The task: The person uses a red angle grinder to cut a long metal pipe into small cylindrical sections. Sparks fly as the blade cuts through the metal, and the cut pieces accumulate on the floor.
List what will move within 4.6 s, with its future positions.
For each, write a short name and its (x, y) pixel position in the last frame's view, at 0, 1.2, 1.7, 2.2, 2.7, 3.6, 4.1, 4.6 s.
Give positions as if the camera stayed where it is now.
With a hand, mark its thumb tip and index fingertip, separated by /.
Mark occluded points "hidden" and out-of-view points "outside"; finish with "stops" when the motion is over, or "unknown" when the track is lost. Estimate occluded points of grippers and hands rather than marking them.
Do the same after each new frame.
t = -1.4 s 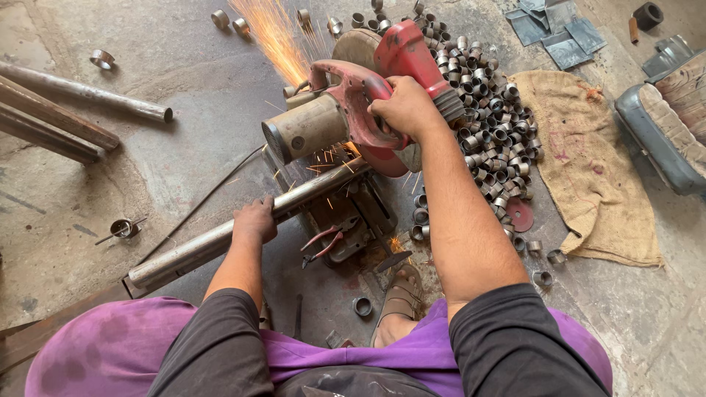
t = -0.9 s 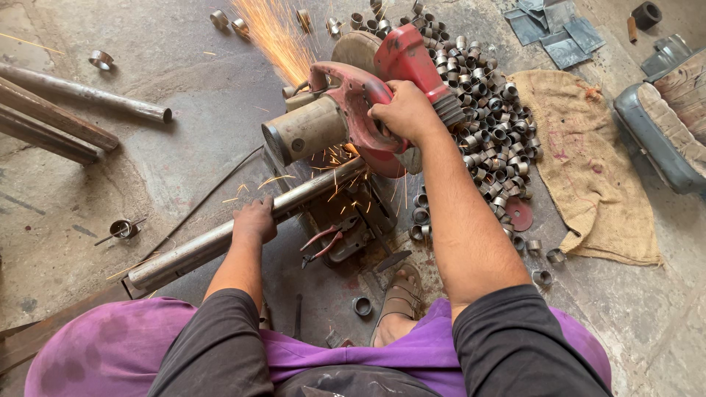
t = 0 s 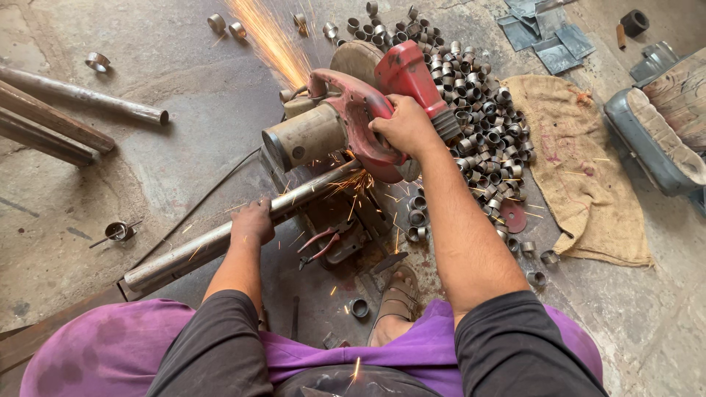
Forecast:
red chop saw: (357, 120) (360, 128) (359, 130) (362, 133) (362, 136) (365, 138) (368, 128) (353, 86)
left hand: (264, 223)/(266, 197) (266, 222)/(266, 202) (263, 224)/(267, 200) (266, 223)/(269, 198) (276, 224)/(271, 197) (280, 228)/(270, 203) (269, 227)/(264, 204) (260, 233)/(250, 214)
right hand: (373, 125)/(374, 114) (377, 140)/(379, 124) (378, 145)/(382, 126) (380, 150)/(384, 132) (381, 155)/(384, 134) (385, 158)/(387, 138) (383, 142)/(383, 128) (362, 66)/(369, 63)

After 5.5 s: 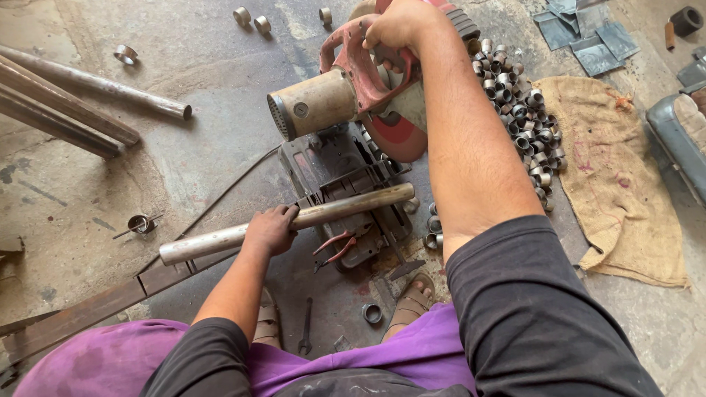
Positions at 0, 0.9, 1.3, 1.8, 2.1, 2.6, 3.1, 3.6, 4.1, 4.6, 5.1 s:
long steel pipe: (287, 222) (272, 219) stops
red chop saw: (364, 79) (361, 83) (362, 87) (363, 91) (361, 91) (367, 104) (369, 108) stops
left hand: (294, 235)/(294, 210) (281, 226)/(275, 209) (281, 225)/(275, 208) (282, 223)/(276, 207) (282, 223)/(276, 206) stops
right hand: (371, 43)/(375, 45) (370, 58)/(382, 58) (374, 65)/(383, 65) (379, 72)/(384, 70) (378, 71)/(383, 68) (385, 95)/(385, 94) (387, 103)/(390, 98) (388, 102)/(391, 97) (389, 104)/(391, 98) (390, 107)/(394, 99) (391, 110)/(395, 104)

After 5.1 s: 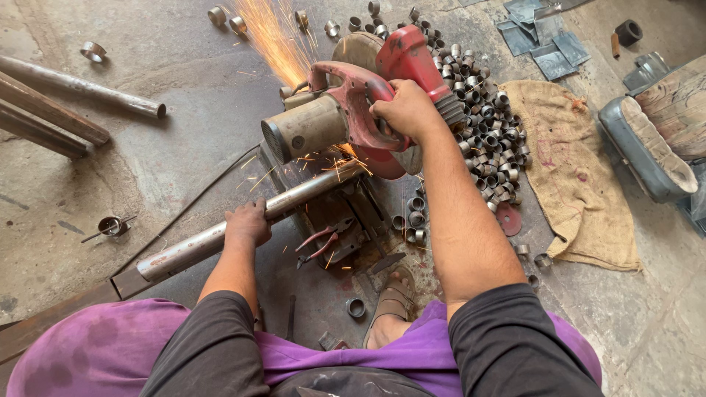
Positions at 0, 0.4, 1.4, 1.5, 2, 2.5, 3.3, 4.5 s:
red chop saw: (356, 111) (357, 113) (359, 119) (359, 120) (360, 123) (360, 127) (361, 132) (362, 138)
right hand: (375, 111)/(378, 106) (375, 113)/(378, 108) (376, 124)/(380, 117) (376, 125)/(379, 116) (379, 133)/(381, 120) (379, 140)/(381, 124) (380, 149)/(383, 130) (384, 156)/(384, 138)

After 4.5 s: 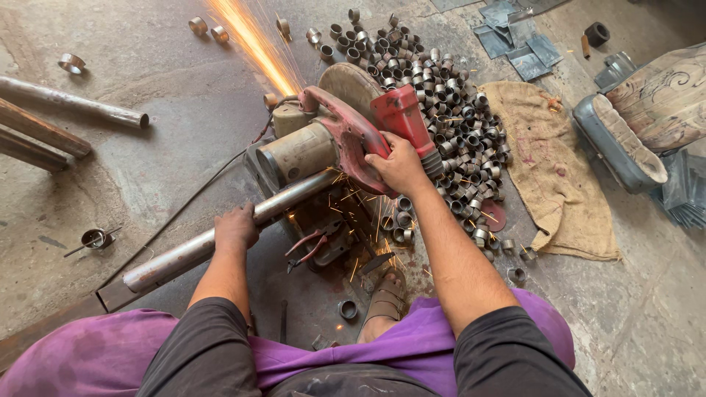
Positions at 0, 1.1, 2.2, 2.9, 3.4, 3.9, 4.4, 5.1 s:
long steel pipe: (235, 226) (241, 222) (242, 213) stops
red chop saw: (346, 140) (340, 104) (321, 88) (319, 93) (322, 102) (324, 107) stops
left hand: (258, 228)/(251, 210) (251, 232)/(239, 217) (246, 223)/(240, 204) (251, 219)/(241, 204) (250, 220)/(242, 204) (247, 220)/(242, 204) (249, 220)/(242, 202) (252, 219)/(243, 198)
right hand: (368, 158)/(368, 140) (352, 87)/(352, 85) (329, 67)/(333, 65) (331, 75)/(333, 76) (337, 92)/(337, 93) (339, 99)/(341, 99) stops

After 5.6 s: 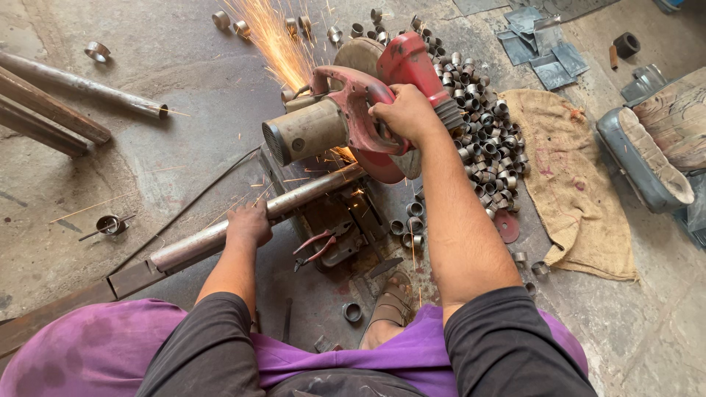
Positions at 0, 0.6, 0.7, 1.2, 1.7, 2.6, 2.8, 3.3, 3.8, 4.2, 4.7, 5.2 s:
red chop saw: (357, 115) (358, 117) (358, 118) (359, 120) (359, 124) (360, 132) (361, 133) (362, 137) (362, 139) (361, 139) (363, 144) (355, 105)
right hand: (373, 112)/(376, 110) (374, 117)/(379, 115) (374, 118)/(379, 115) (375, 123)/(380, 119) (377, 131)/(379, 121) (378, 143)/(380, 128) (378, 146)/(380, 131) (380, 152)/(383, 135) (381, 155)/(384, 139) (381, 157)/(383, 141) (384, 167)/(388, 147) (372, 91)/(372, 90)

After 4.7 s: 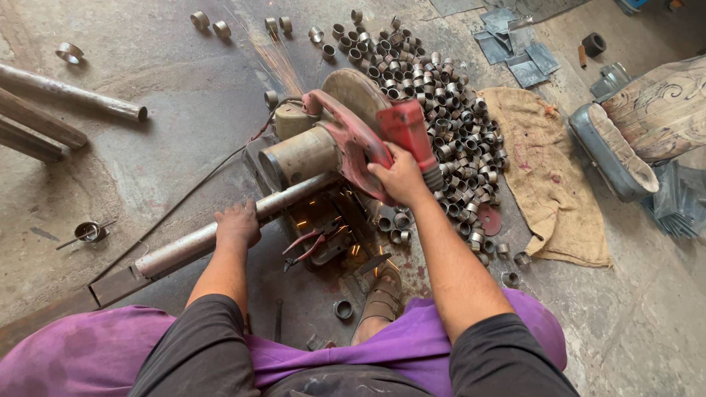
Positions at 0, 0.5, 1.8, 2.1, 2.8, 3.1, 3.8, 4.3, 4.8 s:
long steel pipe: (243, 221) (252, 221) (254, 215) stops
red chop saw: (350, 144) (341, 106) (330, 95) (332, 95) (331, 95) (331, 95) (329, 96) (330, 100) (333, 108)
right hand: (371, 167)/(374, 147) (357, 92)/(357, 91) (339, 74)/(344, 75) (341, 75)/(345, 75) (342, 76)/(344, 76) (342, 78)/(345, 77) (340, 77)/(341, 76) (344, 83)/(348, 85) (352, 100)/(354, 100)

